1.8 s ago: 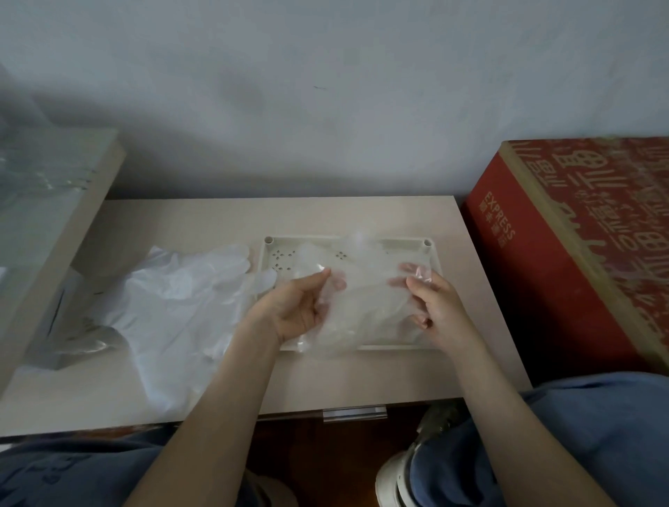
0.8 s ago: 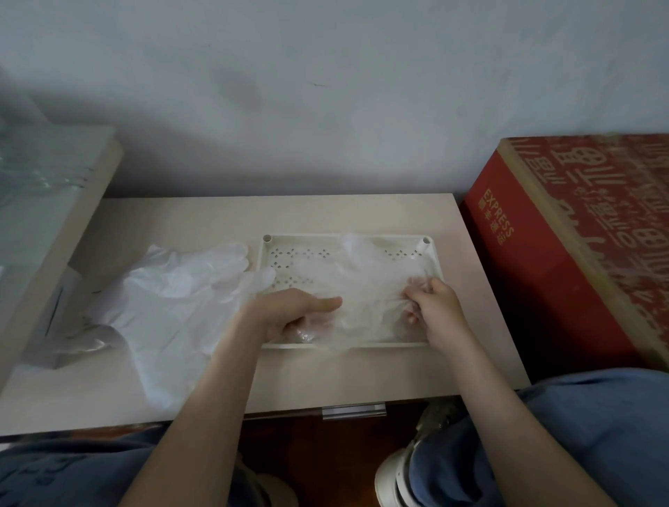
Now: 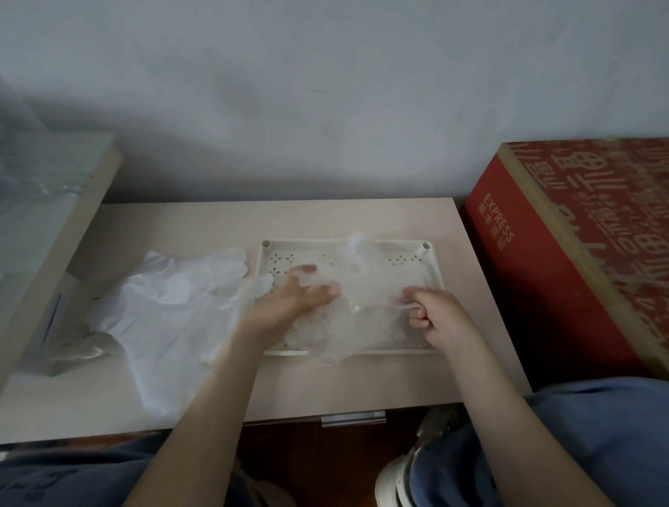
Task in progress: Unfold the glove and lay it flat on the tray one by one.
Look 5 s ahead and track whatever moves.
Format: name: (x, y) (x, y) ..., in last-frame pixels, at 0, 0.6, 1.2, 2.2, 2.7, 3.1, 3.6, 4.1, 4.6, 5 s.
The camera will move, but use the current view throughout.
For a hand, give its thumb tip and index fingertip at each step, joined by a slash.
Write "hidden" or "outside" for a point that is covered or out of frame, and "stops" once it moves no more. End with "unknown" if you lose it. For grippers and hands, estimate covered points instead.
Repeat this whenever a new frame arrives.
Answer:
clear plastic glove: hidden hidden hidden hidden (175, 308) (180, 310) (194, 319) (148, 298) (234, 299) (287, 285)
left hand: (345, 291)/(331, 276) (338, 310)/(330, 304) (361, 318)/(362, 292) (254, 327)/(211, 296) (187, 317)/(196, 329) (200, 294)/(193, 323) (168, 320)/(184, 302) (82, 251)/(111, 260) (210, 260)/(232, 257) (266, 262)/(294, 258)
right hand: (403, 297)/(408, 293) (411, 292)/(411, 287) (404, 302)/(426, 258) (324, 275)/(321, 256) (254, 298)/(249, 279) (254, 300)/(250, 277) (241, 312)/(239, 285) (206, 295)/(221, 243) (261, 251)/(232, 261) (280, 275)/(260, 288)

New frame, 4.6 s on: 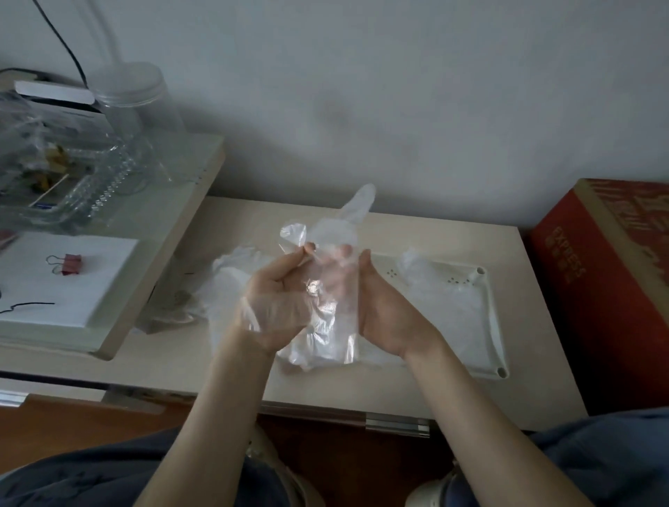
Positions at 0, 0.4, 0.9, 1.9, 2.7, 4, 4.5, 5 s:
clear plastic glove: (324, 287) (370, 282) (412, 300) (424, 313) (419, 305) (408, 307) (427, 313) (427, 313)
left hand: (315, 250)/(335, 249) (356, 259)/(379, 260) (371, 307)/(364, 302) (400, 309)/(406, 326) (405, 298)/(416, 321) (404, 326)/(403, 292) (277, 286)/(266, 272) (277, 310)/(267, 304)
right hand: (353, 248)/(318, 256) (363, 273)/(343, 282) (456, 280)/(454, 288) (476, 298)/(470, 307) (474, 276)/(466, 284) (413, 307)/(417, 280) (362, 300)/(369, 267) (334, 300)/(336, 272)

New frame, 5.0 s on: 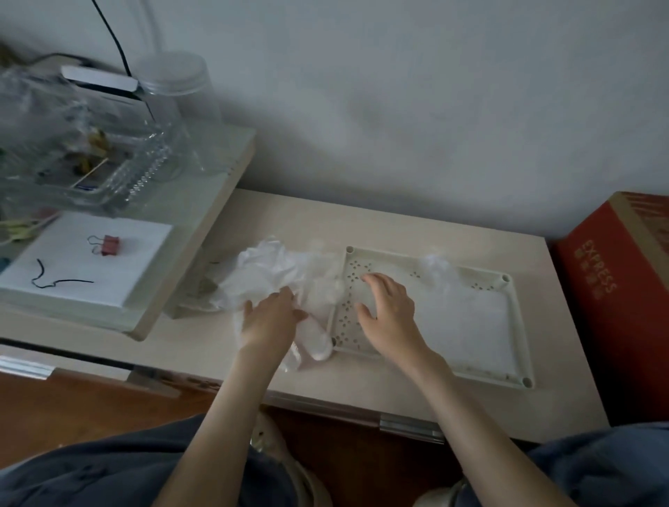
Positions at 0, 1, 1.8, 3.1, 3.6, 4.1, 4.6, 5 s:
clear plastic glove: (277, 287) (290, 275) (415, 288) (431, 315) (441, 315) (428, 314) (448, 317) (448, 317)
left hand: (300, 304)/(290, 298) (267, 251)/(274, 273) (384, 254)/(396, 267) (382, 301)/(381, 300) (439, 319)/(444, 301) (414, 340)/(417, 303) (309, 301)/(307, 305) (309, 286)/(300, 302)
right hand: (359, 298)/(362, 270) (366, 280)/(359, 264) (453, 287)/(460, 288) (494, 314)/(497, 302) (492, 313)/(503, 293) (431, 326)/(441, 293) (386, 311)/(395, 278) (355, 299)/(361, 275)

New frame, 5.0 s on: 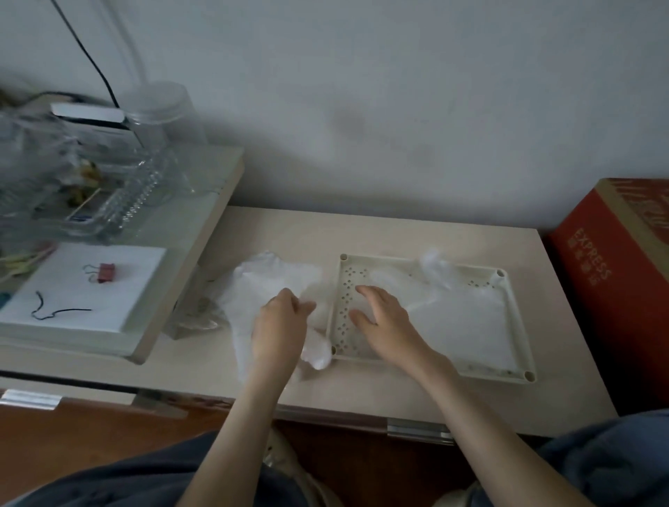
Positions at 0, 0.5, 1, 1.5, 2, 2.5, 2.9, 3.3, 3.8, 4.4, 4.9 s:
clear plastic glove: (277, 298) (281, 307) (301, 310) (302, 309) (296, 267) (387, 287) (411, 293) (423, 317) stops
left hand: (304, 297)/(296, 313) (303, 298)/(297, 316) (297, 297)/(299, 301) (268, 288)/(285, 293) (281, 234)/(292, 243) unknown
right hand: (350, 306)/(355, 282) (342, 304)/(334, 261) (336, 306)/(323, 289) (351, 311)/(335, 304) (347, 255)/(346, 247) (431, 246)/(385, 257) (446, 289)/(439, 290) (475, 310)/(476, 313) (491, 311)/(492, 318) (496, 307)/(496, 313) (500, 309)/(499, 319)

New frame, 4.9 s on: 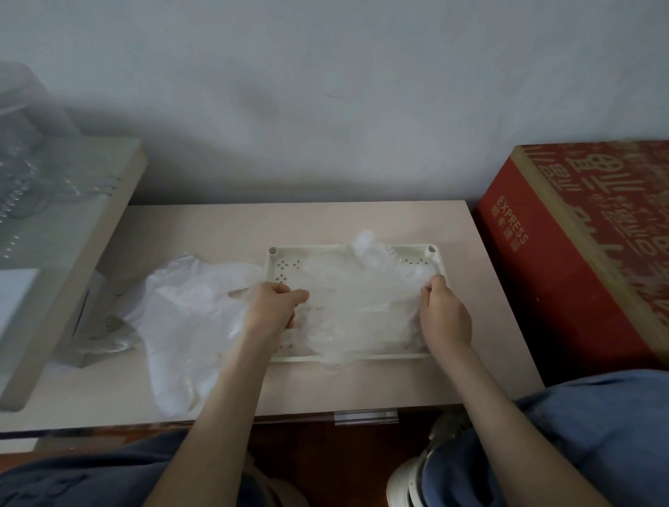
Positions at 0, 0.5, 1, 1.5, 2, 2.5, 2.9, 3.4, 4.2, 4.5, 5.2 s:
clear plastic glove: (361, 303) (360, 296) (387, 300) (387, 300) (387, 300) (387, 300) hidden hidden hidden hidden hidden
clear plastic glove: hidden hidden hidden (151, 324) (82, 319) (248, 302) (372, 305) (386, 304) (372, 295) (364, 297) (366, 289)
left hand: (307, 292)/(291, 298) (363, 326)/(360, 291) (250, 307)/(244, 269) (218, 324)/(220, 317) (189, 288)/(203, 304) (286, 265)/(307, 257) (352, 279)/(353, 280) (324, 302)/(329, 297) (362, 318)/(349, 277) (367, 350)/(353, 295) (361, 327)/(354, 289)
right hand: (430, 286)/(430, 295) (380, 301)/(376, 268) (307, 294)/(313, 257) (275, 304)/(278, 265) (261, 303)/(273, 264) (343, 258)/(334, 256) (401, 277)/(412, 251) (426, 287)/(430, 258) (370, 306)/(373, 272) (376, 301)/(378, 269) (373, 295)/(379, 260)

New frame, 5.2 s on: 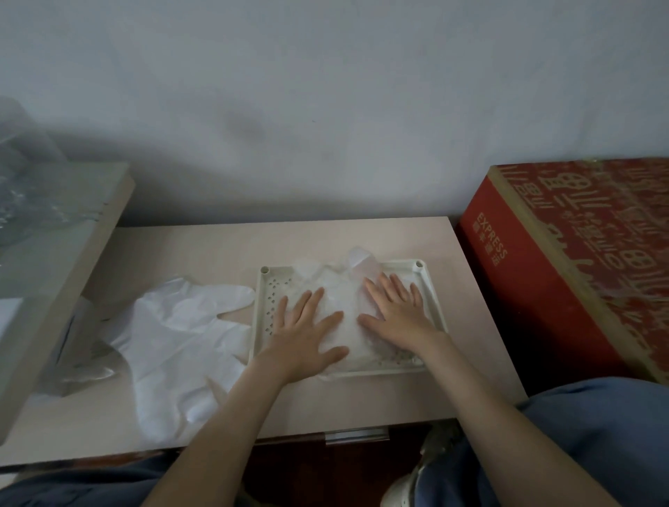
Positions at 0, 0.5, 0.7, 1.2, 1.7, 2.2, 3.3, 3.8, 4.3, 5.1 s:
clear plastic glove: (350, 312) (355, 310) (355, 310) (356, 268) (362, 259) (367, 261) (365, 273) (365, 283) (367, 277) (367, 277)
white perforated plastic tray: (346, 317) (350, 314) (350, 290) (352, 277) stops
left hand: (349, 346)/(342, 307) (323, 366)/(339, 331) (317, 335)/(336, 313) (336, 256)/(333, 251) (345, 237)/(347, 235) (354, 238)/(344, 241) (367, 235)/(354, 223) (364, 278)/(362, 260) (260, 318)/(228, 268) (185, 333)/(194, 323)
right hand: (360, 312)/(365, 277) (370, 364)/(347, 321) (383, 335)/(356, 304) (372, 261)/(374, 245) (368, 236)/(371, 239) (379, 236)/(378, 235) (367, 246)/(367, 244) (370, 245)/(378, 238) (242, 304)/(233, 263) (218, 320)/(219, 312)

